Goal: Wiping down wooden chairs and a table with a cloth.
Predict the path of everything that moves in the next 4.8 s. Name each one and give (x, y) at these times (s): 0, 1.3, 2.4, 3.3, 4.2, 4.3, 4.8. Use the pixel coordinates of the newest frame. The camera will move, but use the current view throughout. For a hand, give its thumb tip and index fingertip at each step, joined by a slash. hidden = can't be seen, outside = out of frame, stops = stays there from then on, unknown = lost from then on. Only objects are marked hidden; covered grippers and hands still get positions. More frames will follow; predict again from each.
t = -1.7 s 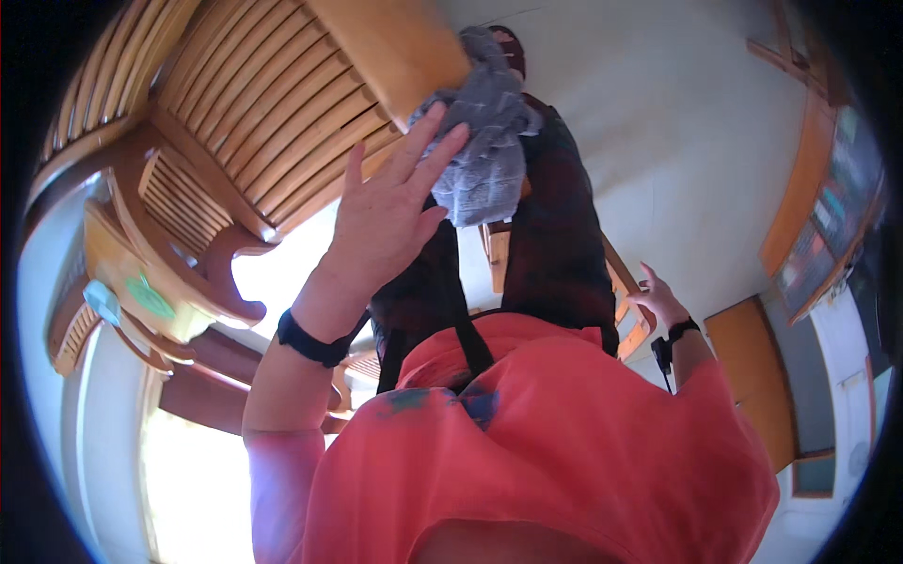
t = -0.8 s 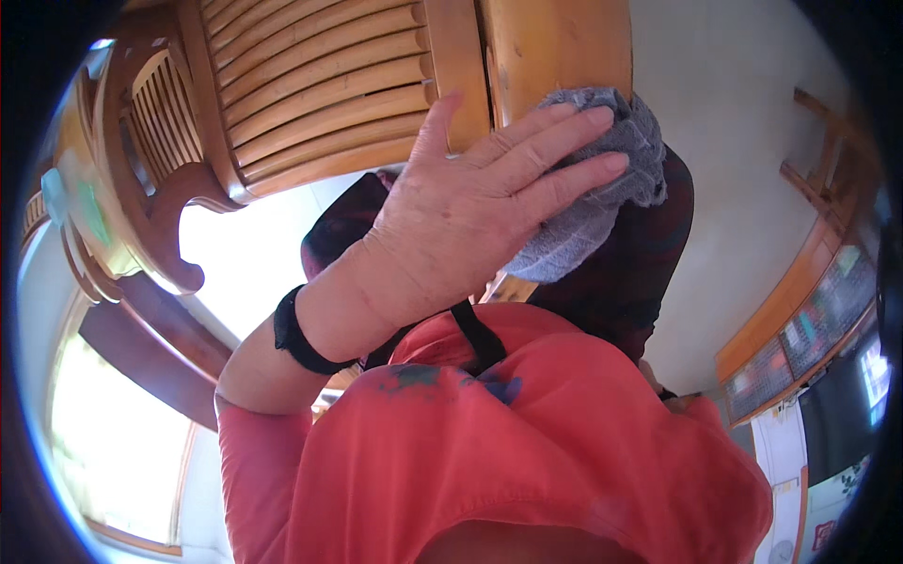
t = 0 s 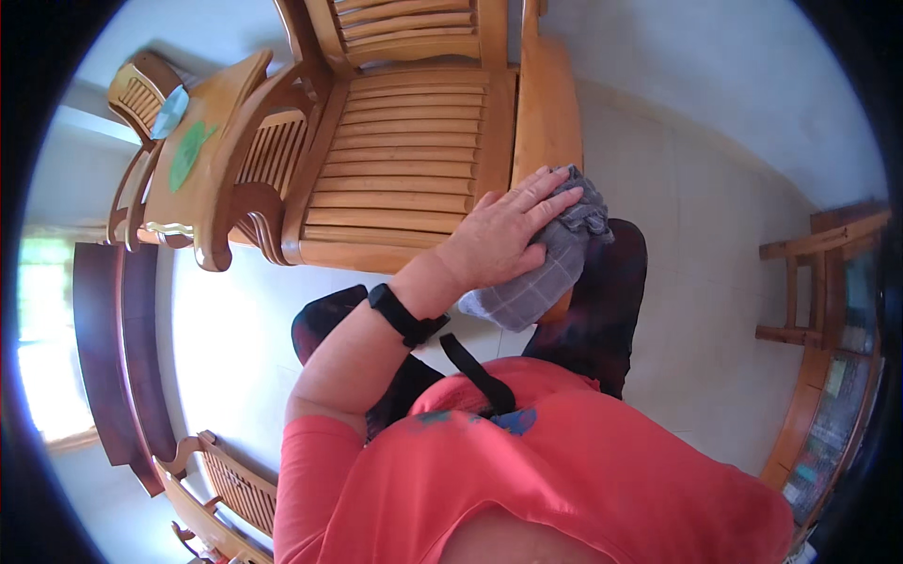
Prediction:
grey checked cloth: (543, 265) (574, 255) (523, 285) (515, 160) (507, 129) (513, 130) (536, 122)
left hand: (531, 250)/(575, 191) (520, 314)/(556, 275) (426, 312)/(449, 294) (469, 236)/(483, 204) (465, 210)/(474, 168) (473, 209)/(482, 169) (458, 192)/(479, 176)
right hand: (631, 350)/(638, 333) (612, 180)/(592, 185) (548, 185)/(556, 135) (572, 99)/(554, 72) (545, 35)/(539, 36) (549, 36)/(549, 38) (613, 43)/(612, 48)

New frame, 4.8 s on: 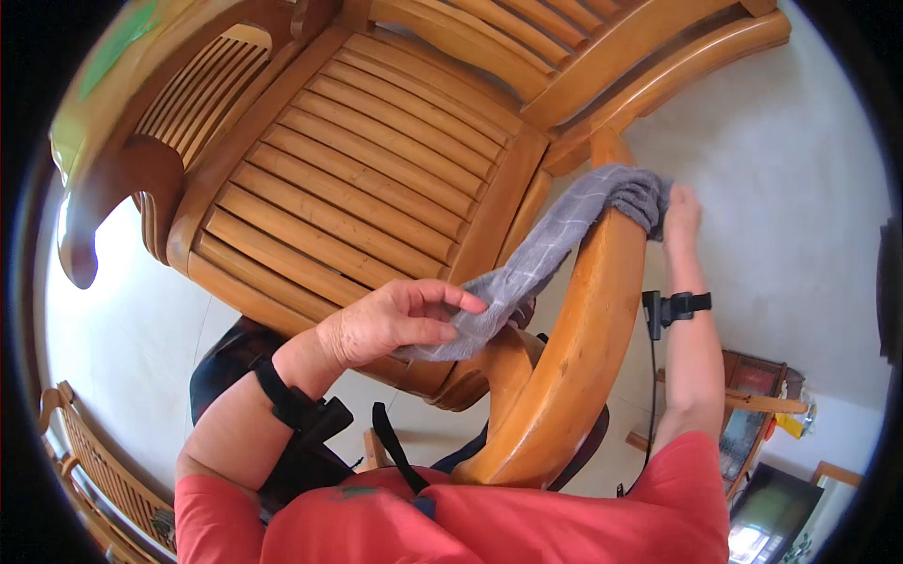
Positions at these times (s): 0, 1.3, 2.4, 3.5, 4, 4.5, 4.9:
grey checked cloth: (553, 240) (532, 220) (523, 237) (534, 301) (521, 244) (546, 293) (528, 226)
left hand: (452, 338)/(478, 312) (459, 350)/(485, 321) (466, 363)/(492, 325) (458, 369)/(478, 357) (461, 342)/(474, 286) (445, 366)/(451, 335) (449, 333)/(461, 317)
right hand: (663, 180)/(655, 179) (608, 128)/(606, 118) (621, 140)/(608, 128) (631, 298)/(631, 264) (628, 219)/(624, 189) (623, 254)/(622, 218) (621, 155)/(613, 148)

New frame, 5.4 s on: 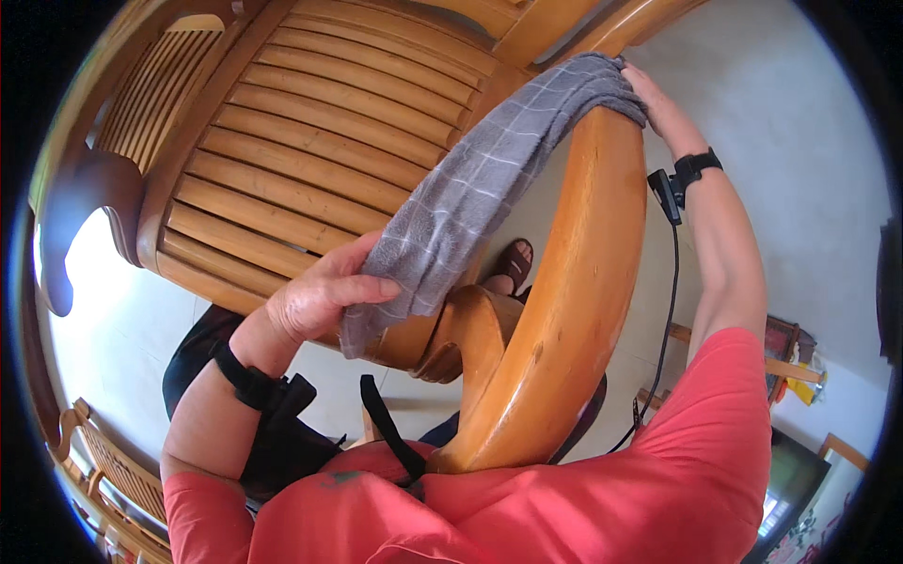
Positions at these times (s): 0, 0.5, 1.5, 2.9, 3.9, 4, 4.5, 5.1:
grey checked cloth: (480, 183) (490, 296) (487, 185) (454, 381) (473, 324) (473, 311) (464, 426) (482, 417)
left hand: (397, 285)/(426, 243) (408, 262)/(426, 241) (411, 280)/(423, 226) (417, 303)/(426, 235) (508, 307)/(533, 212) (515, 284)/(539, 189) (404, 419)/(470, 400) (429, 445)/(492, 425)
right hand: (616, 72)/(602, 75) (581, 372)/(558, 310) (616, 93)/(610, 73) (507, 373)/(573, 318) (559, 208)/(585, 169) (564, 188)/(587, 152) (472, 430)/(538, 396) (455, 454)/(526, 400)

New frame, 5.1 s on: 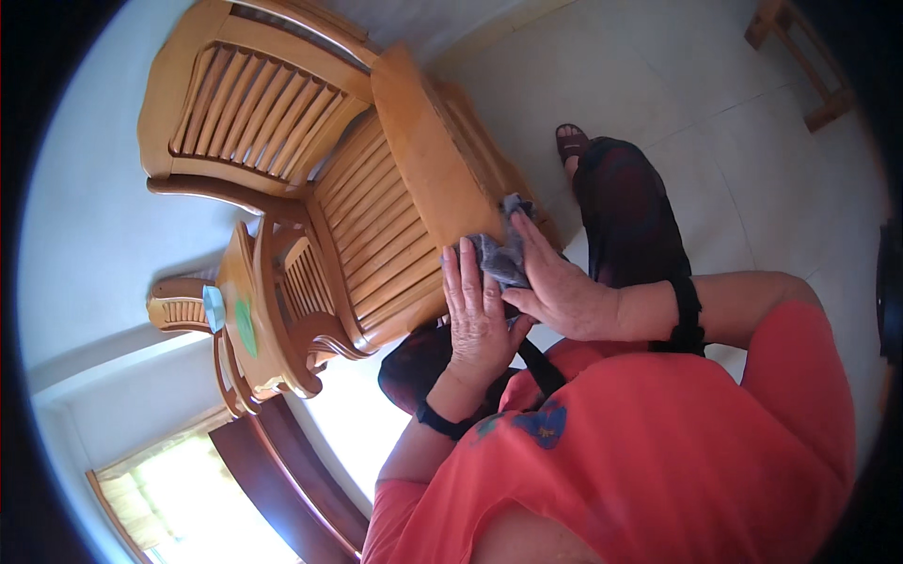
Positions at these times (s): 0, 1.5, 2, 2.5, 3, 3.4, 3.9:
grey checked cloth: (504, 254) (501, 265) (462, 243) (462, 169) (459, 165) (454, 195) (435, 290)
left hand: (531, 310)/(490, 252) (521, 307)/(488, 273) (433, 276)/(418, 218) (458, 226)/(446, 202) (449, 212)/(437, 195) (456, 229)/(451, 217) (418, 186)/(403, 161)
right hand: (507, 294)/(521, 217) (534, 281)/(478, 249) (465, 186)/(433, 134) (415, 87)/(413, 55) (396, 59)/(408, 33) (453, 119)/(419, 93) (481, 273)/(425, 270)

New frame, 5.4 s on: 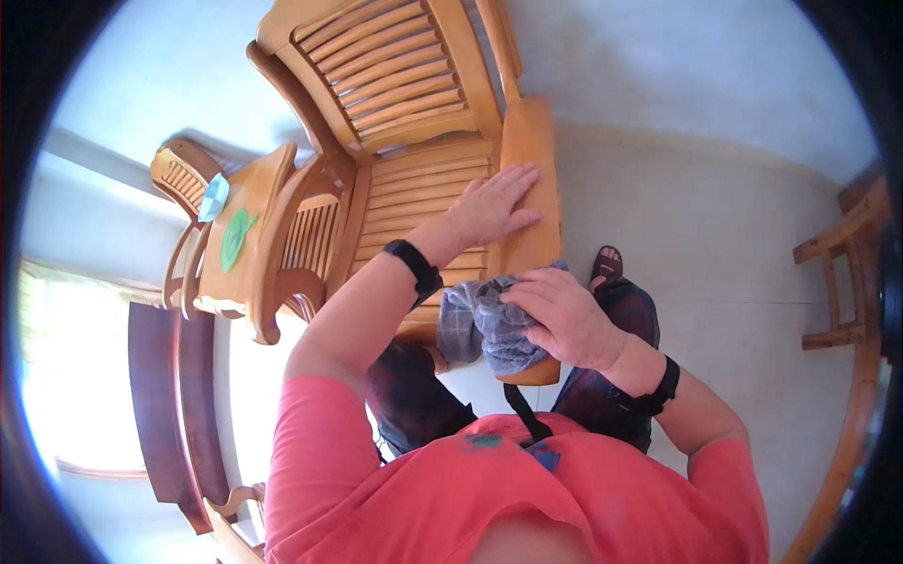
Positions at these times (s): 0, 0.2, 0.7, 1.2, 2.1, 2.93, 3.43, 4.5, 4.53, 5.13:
grey checked cloth: (491, 321) (493, 325) (488, 321) (510, 332) (489, 320) (468, 320) hidden (237, 324) (241, 325) (271, 288)
small wooden stool: hidden hidden hidden hidden hidden (521, 450) (470, 443) hidden hidden hidden
left hand: (534, 211)/(531, 171) (534, 171)/(522, 141) (565, 173)/(560, 152) (496, 319)/(512, 293) (477, 528)/(481, 507) (459, 535)/(469, 529) (376, 502)/(386, 500) (245, 333)/(226, 320) (244, 333)/(224, 320) (288, 312)/(260, 287)
right hand: (527, 333)/(510, 297) (532, 340)/(512, 303) (552, 326)/(524, 292) (533, 297)/(517, 279) (505, 258)/(500, 235) (492, 320)/(495, 291) unknown

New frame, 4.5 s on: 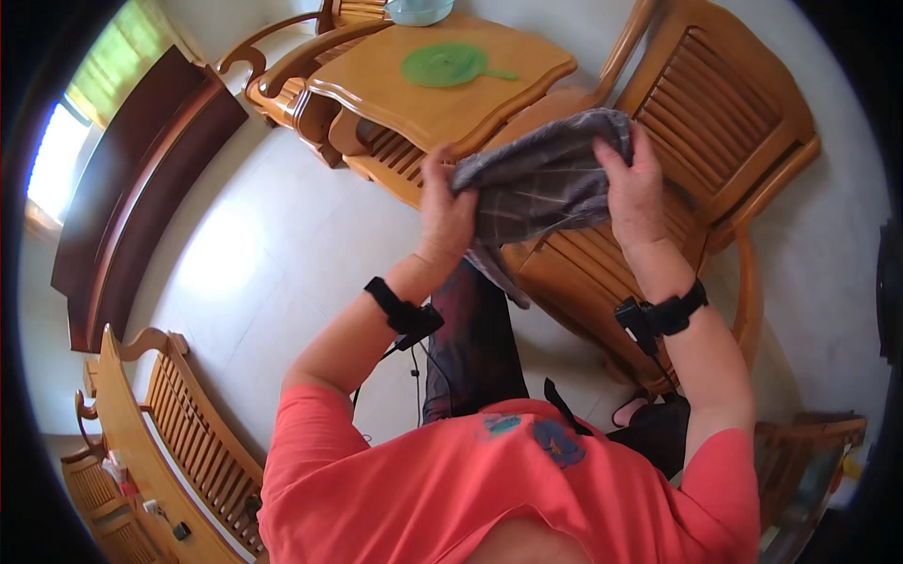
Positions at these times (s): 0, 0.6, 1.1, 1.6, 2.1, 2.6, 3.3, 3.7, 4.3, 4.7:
grey checked cloth: (536, 186) (526, 167) (523, 168) (509, 192) (522, 177) (561, 132) (545, 129) (528, 170) (495, 201) (483, 204)
left hand: (483, 186)/(461, 144) (525, 209)/(517, 154) (522, 208)/(513, 149) (511, 204)/(510, 145) (547, 169)/(551, 128) (575, 123)/(578, 97) (568, 123)/(582, 103) (503, 183)/(532, 138) (476, 206)/(457, 154) (471, 194)/(430, 180)
right hand: (598, 139)/(601, 116) (539, 179)/(531, 149) (536, 172)/(523, 142) (530, 166)/(522, 136) (559, 181)/(568, 138) (594, 281)/(604, 244) (593, 282)/(598, 243) (591, 280)/(596, 241) (597, 278)/(605, 247) (596, 301)/(601, 271)

